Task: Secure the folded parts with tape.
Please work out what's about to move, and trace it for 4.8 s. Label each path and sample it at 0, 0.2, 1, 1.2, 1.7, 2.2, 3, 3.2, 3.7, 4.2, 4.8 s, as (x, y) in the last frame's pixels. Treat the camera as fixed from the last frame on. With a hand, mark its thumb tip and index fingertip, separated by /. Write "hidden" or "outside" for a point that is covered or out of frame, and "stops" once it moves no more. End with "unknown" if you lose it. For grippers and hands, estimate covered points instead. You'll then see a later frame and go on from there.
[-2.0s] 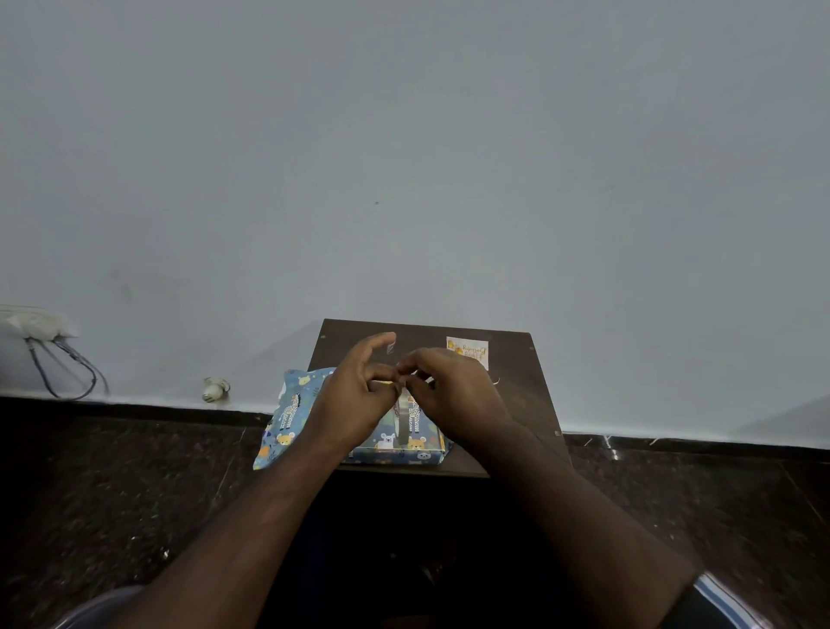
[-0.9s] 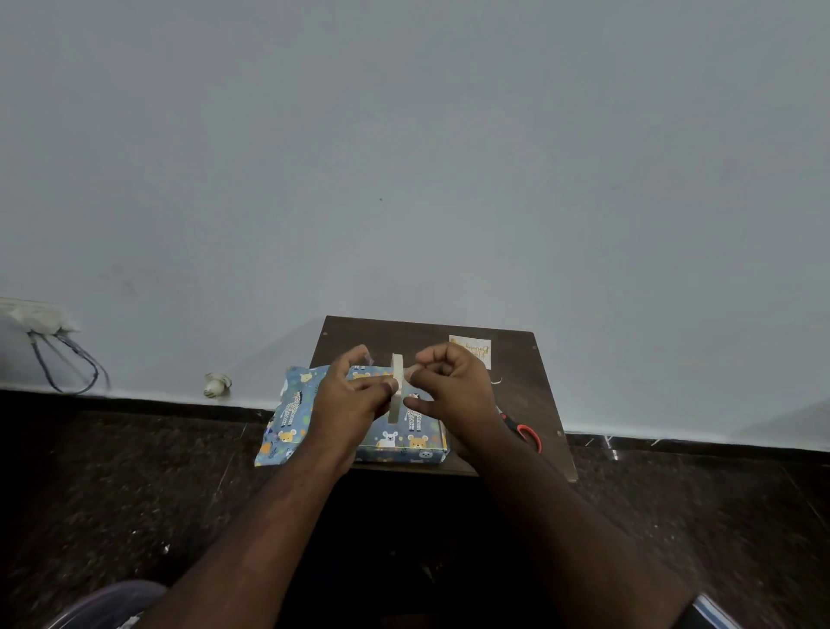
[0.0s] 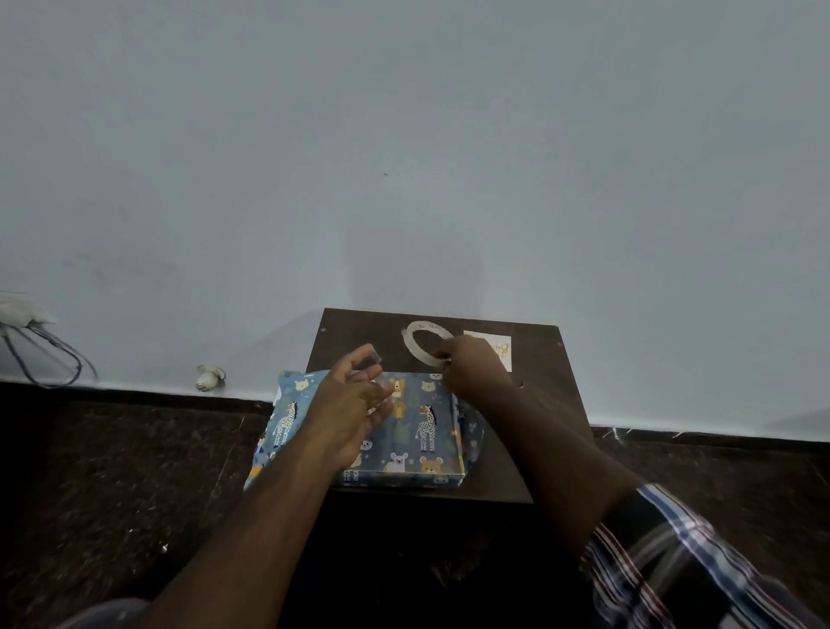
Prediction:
small piece of clear tape: (376, 358) (382, 361) (433, 373) (505, 376) (483, 385) (463, 375) (458, 366) (468, 373) (444, 398) hidden hidden
left hand: (389, 387)/(378, 348) (385, 393)/(384, 351) (419, 408)/(428, 363) (423, 433)/(436, 386) (447, 453)/(448, 414) (450, 460)/(437, 406) (438, 459)/(444, 421) (441, 473)/(441, 431) (446, 467)/(452, 417) (446, 470)/(452, 420) (441, 481)/(441, 444)
right hand: (449, 363)/(435, 354) (437, 356)/(423, 348) (444, 382)/(450, 367) (505, 380)/(509, 371) (482, 417)/(491, 381) (450, 413)/(468, 370) (447, 415)/(458, 359) (461, 404)/(468, 370) (439, 418)/(444, 394) (435, 410)/(443, 416) (434, 414)/(449, 401)

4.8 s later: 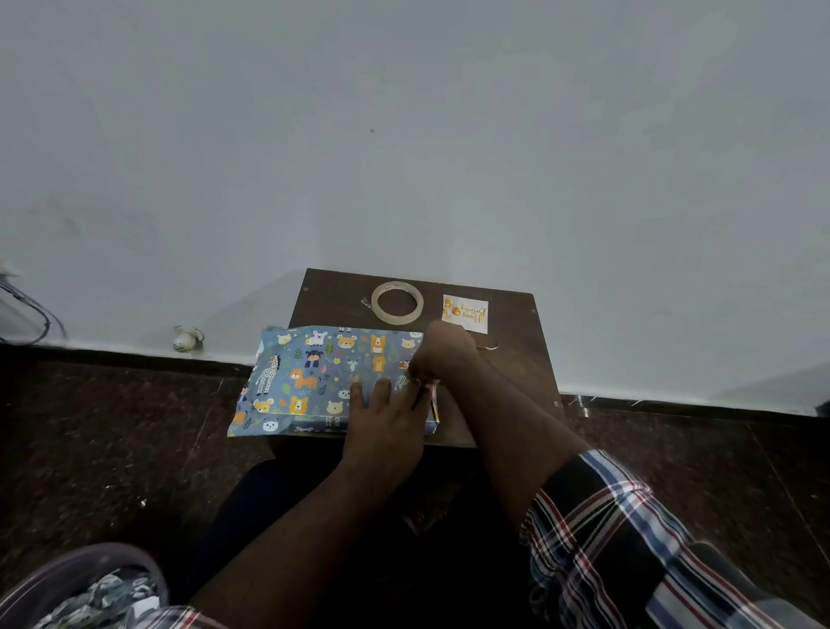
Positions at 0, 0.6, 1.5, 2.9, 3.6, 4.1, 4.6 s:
box in blue animal-print wrapping paper: (337, 381) (338, 382) (339, 381) (384, 329) (378, 348) (373, 367) (380, 357)
left hand: (418, 428)/(419, 397) (416, 419)/(422, 380) (402, 395)/(385, 361) (343, 323)/(327, 285) (326, 348)/(323, 307) (332, 347)/(311, 283) (292, 332)/(318, 320)
right hand: (413, 370)/(428, 357) (418, 354)/(442, 371) (421, 355)/(442, 341) (411, 387)/(416, 345) (467, 297)/(477, 236) (376, 328)/(363, 320) (520, 270)/(518, 246)

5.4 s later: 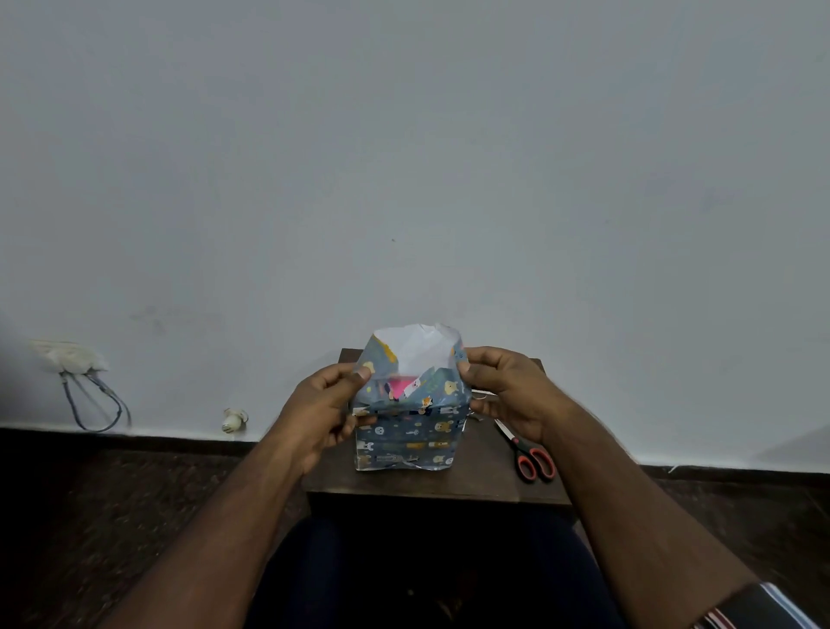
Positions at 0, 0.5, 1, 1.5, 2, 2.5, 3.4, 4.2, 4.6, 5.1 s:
left hand: (368, 364)/(373, 369) (372, 368)/(376, 377) (360, 359)/(370, 370) (359, 360)/(369, 366) (365, 347)/(371, 364) (370, 360)/(375, 358) (420, 333)/(418, 320) (418, 335)/(424, 335) (436, 339)/(436, 335) (430, 336)/(428, 337)
right hand: (457, 367)/(448, 361) (444, 365)/(450, 349) (447, 408)/(424, 408) (423, 410)/(421, 400) (474, 358)/(461, 342) (453, 358)/(445, 352) (454, 350)/(445, 348) (432, 379)/(437, 371) (434, 377)/(441, 374) (443, 351)/(440, 359)

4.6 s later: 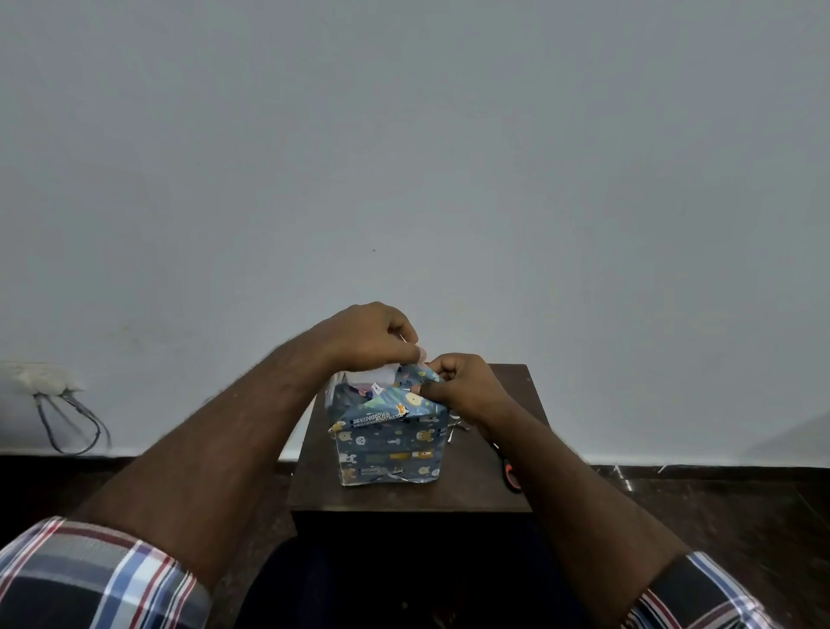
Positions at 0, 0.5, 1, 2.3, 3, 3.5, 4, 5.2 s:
left hand: (415, 351)/(415, 347) (410, 348)/(408, 349) (405, 344)/(414, 346) (398, 332)/(404, 341) (341, 368)/(349, 362) (358, 380)/(347, 375) (359, 361)/(366, 363) (361, 399)/(372, 368)
right hand: (416, 390)/(423, 386) (423, 363)/(420, 372) (416, 359)/(415, 365) (433, 377)/(426, 374) (429, 375)/(424, 368) (426, 375)/(422, 369) (425, 376)/(421, 369) (404, 374)/(414, 362)

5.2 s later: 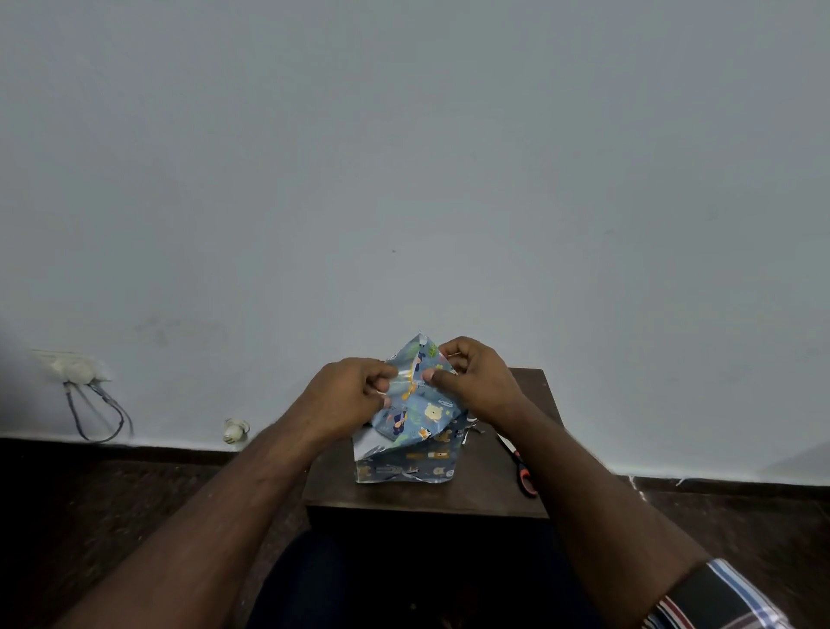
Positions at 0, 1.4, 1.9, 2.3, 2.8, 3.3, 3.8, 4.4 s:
left hand: (380, 397)/(391, 367) (398, 357)/(406, 363) (416, 358)/(429, 346) (420, 351)/(429, 353) (423, 343)/(431, 343) (328, 425)/(377, 398) (346, 427)/(378, 393) (365, 421)/(375, 395)
right hand: (423, 374)/(433, 363) (408, 382)/(413, 370) (405, 379)/(416, 361) (406, 376)/(413, 357) (431, 369)/(429, 358) (451, 376)/(452, 366) (406, 428)/(374, 389) (425, 422)/(405, 402)

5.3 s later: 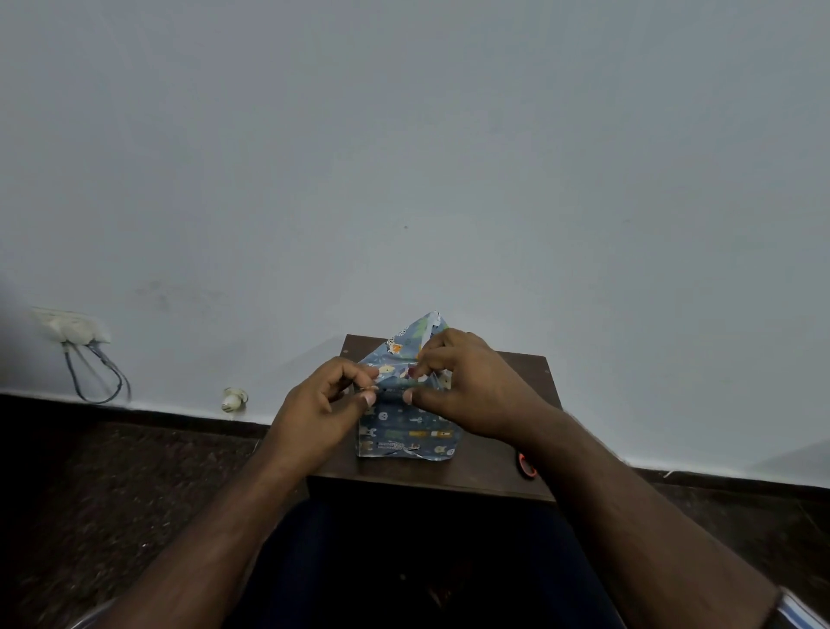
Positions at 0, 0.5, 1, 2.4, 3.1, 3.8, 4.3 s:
left hand: (368, 396)/(369, 393) (370, 383)/(374, 388) (360, 394)/(364, 390) (366, 416)/(370, 391) (367, 401)/(397, 399) (372, 403)/(398, 387) (383, 382)/(379, 382)
right hand: (403, 395)/(409, 380) (403, 389)/(405, 371) (402, 390)/(406, 375) (399, 405)/(400, 388) (399, 409)/(402, 396) (402, 405)/(404, 388) (402, 404)/(404, 385)

